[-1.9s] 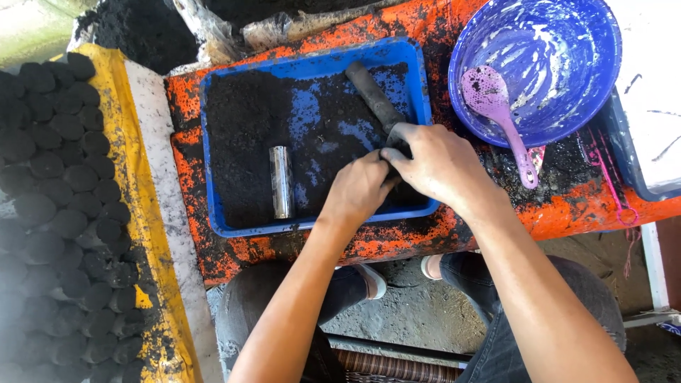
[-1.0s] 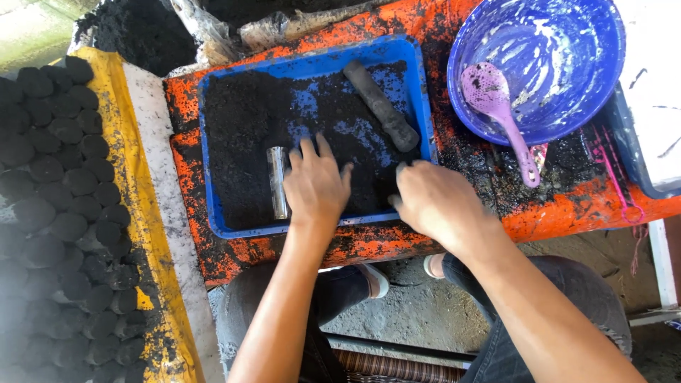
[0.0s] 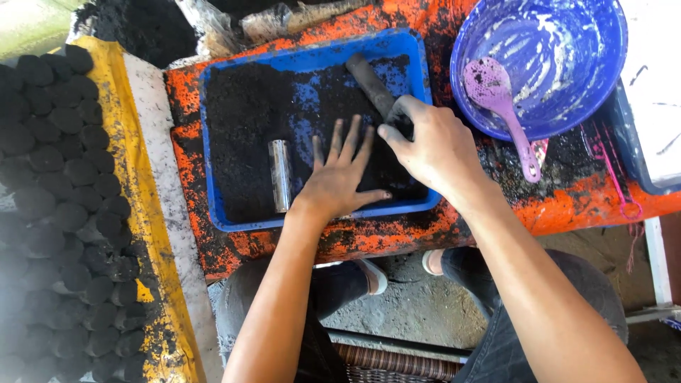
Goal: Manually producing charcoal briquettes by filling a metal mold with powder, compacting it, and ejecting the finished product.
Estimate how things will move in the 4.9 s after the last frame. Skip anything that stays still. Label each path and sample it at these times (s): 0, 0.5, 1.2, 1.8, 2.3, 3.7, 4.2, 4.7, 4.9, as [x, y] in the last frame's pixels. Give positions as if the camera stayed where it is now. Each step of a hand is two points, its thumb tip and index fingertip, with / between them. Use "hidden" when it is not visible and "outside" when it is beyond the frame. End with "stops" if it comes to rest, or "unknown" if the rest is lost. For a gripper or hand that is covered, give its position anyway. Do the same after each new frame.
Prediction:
left hand: [391, 195]/[371, 131] [382, 159]/[368, 162] [374, 156]/[349, 167] [348, 136]/[325, 103] [368, 138]/[353, 107] [373, 155]/[374, 141] [382, 147]/[346, 104] [362, 123]/[349, 77] [368, 122]/[365, 83]
right hand: [381, 131]/[393, 119] [387, 146]/[389, 132] [359, 193]/[368, 174] [369, 153]/[375, 141] [370, 149]/[375, 140] [384, 134]/[395, 139] [378, 127]/[388, 104] [373, 137]/[374, 115] [374, 144]/[375, 127]

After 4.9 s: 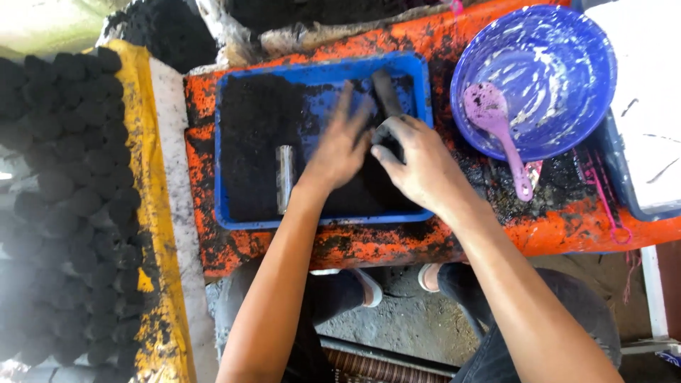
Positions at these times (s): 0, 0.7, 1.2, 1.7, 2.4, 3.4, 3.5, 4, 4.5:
shiny metal tube mold: [284, 179] [284, 179] [284, 179] [284, 179] [284, 179] [284, 179] [291, 179] [300, 178] [327, 160]
left hand: [372, 134]/[372, 97] [346, 118]/[324, 90] [388, 131]/[378, 90] [389, 166]/[390, 132] [364, 200]/[343, 177] [304, 174]/[290, 160] [291, 196]/[288, 171] [291, 206]/[310, 185] [346, 171]/[330, 146]
right hand: [375, 153]/[378, 137] [370, 153]/[377, 132] [369, 157]/[371, 133] [371, 159]/[374, 137] [374, 200]/[373, 171] [387, 169]/[384, 150] [384, 175]/[382, 153] [380, 177]/[381, 133] [366, 186]/[367, 161]

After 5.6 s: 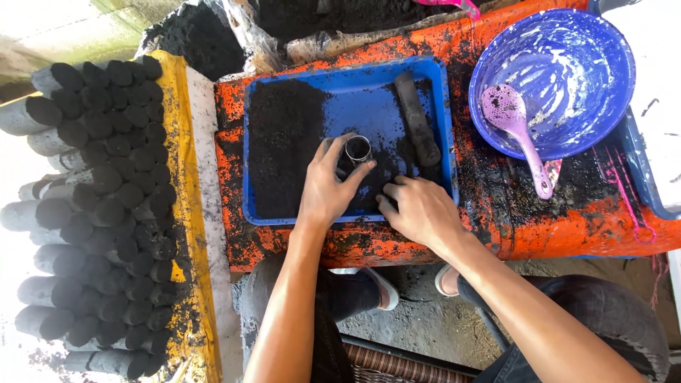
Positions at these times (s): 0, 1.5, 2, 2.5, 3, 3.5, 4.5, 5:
left hand: [373, 161]/[356, 135] [385, 166]/[365, 138] [378, 161]/[361, 140] [371, 160]/[351, 136] [370, 154]/[348, 134] [371, 155]/[353, 142] [370, 158]/[345, 137] [365, 160]/[342, 137]
right hand: [379, 200]/[385, 200] [379, 92]/[383, 103] [364, 122]/[361, 117] [360, 193]/[369, 175] [352, 206]/[361, 202] [390, 69]/[370, 88] [381, 202]/[390, 173] [384, 208]/[399, 200]

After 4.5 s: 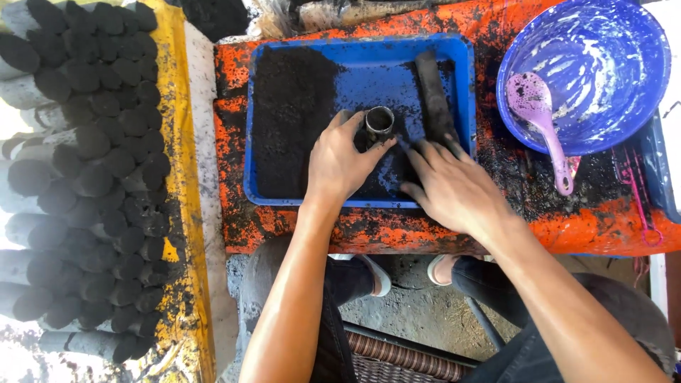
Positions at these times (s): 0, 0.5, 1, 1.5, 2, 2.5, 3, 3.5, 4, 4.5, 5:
dark tamping rod: [435, 99] [435, 99] [435, 99] [435, 99] [435, 99] [435, 99] [435, 99] [435, 99] [435, 99] [435, 99] [489, 96]
left hand: [394, 139]/[366, 115] [388, 141]/[362, 114] [394, 144]/[369, 116] [394, 140]/[378, 123] [389, 138]/[365, 115] [392, 137]/[366, 113] [394, 135]/[379, 117] [382, 140]/[380, 114] [378, 139]/[379, 121] [399, 134]/[371, 112] [393, 146]/[375, 120]
right hand: [400, 188]/[409, 158] [401, 195]/[415, 187] [423, 102]/[422, 144] [421, 69]/[396, 86] [387, 178]/[397, 163] [398, 191]/[404, 195] [431, 44]/[391, 71] [385, 131]/[389, 114] [379, 144]/[378, 118] [423, 164]/[448, 123] [497, 108]/[537, 83]

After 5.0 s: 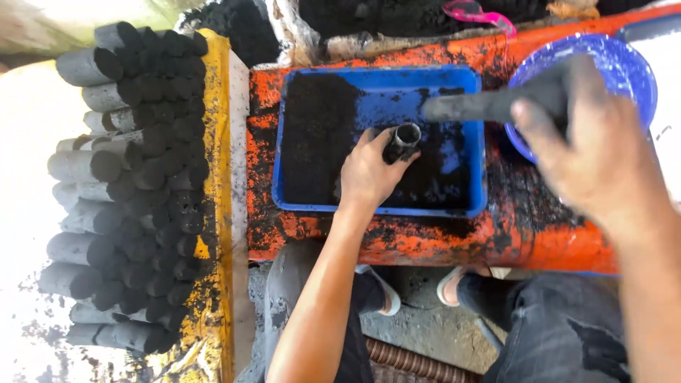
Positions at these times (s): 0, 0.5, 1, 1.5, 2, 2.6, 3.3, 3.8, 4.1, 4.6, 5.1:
shiny metal tube mold: [404, 140] [404, 148] [394, 151] [394, 152] [390, 152] [399, 145] [402, 162] [402, 164] [403, 164] [404, 164] [364, 142]
dark tamping rod: [505, 103] [431, 110] [399, 122] [400, 129] [390, 126] [446, 115] [432, 223] [431, 225] [429, 224] [429, 229] [430, 244]
left hand: [417, 152]/[400, 131] [404, 162]/[396, 132] [402, 160]/[389, 143] [405, 162]/[392, 133] [404, 159]/[389, 135] [409, 154]/[392, 124] [399, 122]/[407, 143] [418, 134]/[407, 146] [419, 135]/[410, 147] [419, 140]/[412, 148] [371, 110]/[367, 124]
right hand: [515, 109]/[545, 92] [423, 99]/[474, 96] [387, 123]/[403, 100] [397, 134]/[392, 114] [384, 138]/[394, 127] [439, 99]/[465, 98] [425, 248]/[439, 231] [420, 241]/[438, 233] [421, 239]/[434, 232] [433, 228]/[418, 243] [439, 285]/[445, 264]

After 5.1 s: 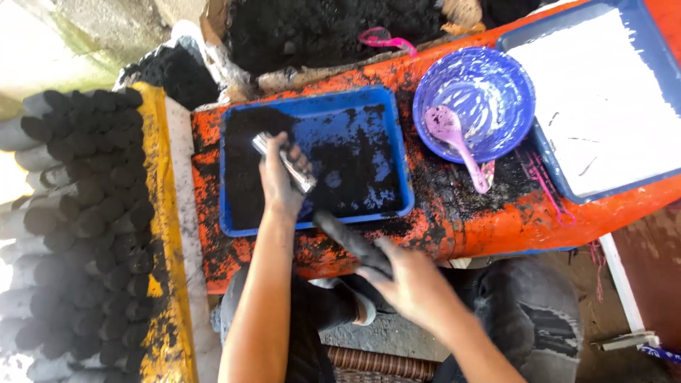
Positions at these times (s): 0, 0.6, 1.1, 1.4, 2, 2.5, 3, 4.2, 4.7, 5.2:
shiny metal tube mold: [284, 163] [354, 175] [366, 195] [382, 208] [386, 212] [381, 206] [356, 183] [295, 170] [315, 172] [325, 172]
dark tamping rod: [354, 244] [429, 166] [413, 167] [391, 164] [395, 165] [399, 162] [384, 153] [349, 213] [357, 224] [356, 225]
left hand: [285, 134]/[284, 147] [359, 180]/[361, 169] [388, 194]/[376, 185] [408, 215]/[399, 197] [403, 217]/[404, 196] [397, 205]/[403, 185] [360, 156]/[361, 162] [283, 133]/[288, 145] [310, 144]/[312, 145] [329, 146]/[329, 150]
right hand: [367, 279]/[372, 260] [442, 185]/[433, 201] [398, 184]/[401, 187] [387, 184]/[376, 188] [390, 189]/[394, 195] [393, 178]/[381, 188] [372, 182]/[389, 178] [358, 245]/[368, 234] [356, 247]/[371, 251] [352, 239]/[374, 219]

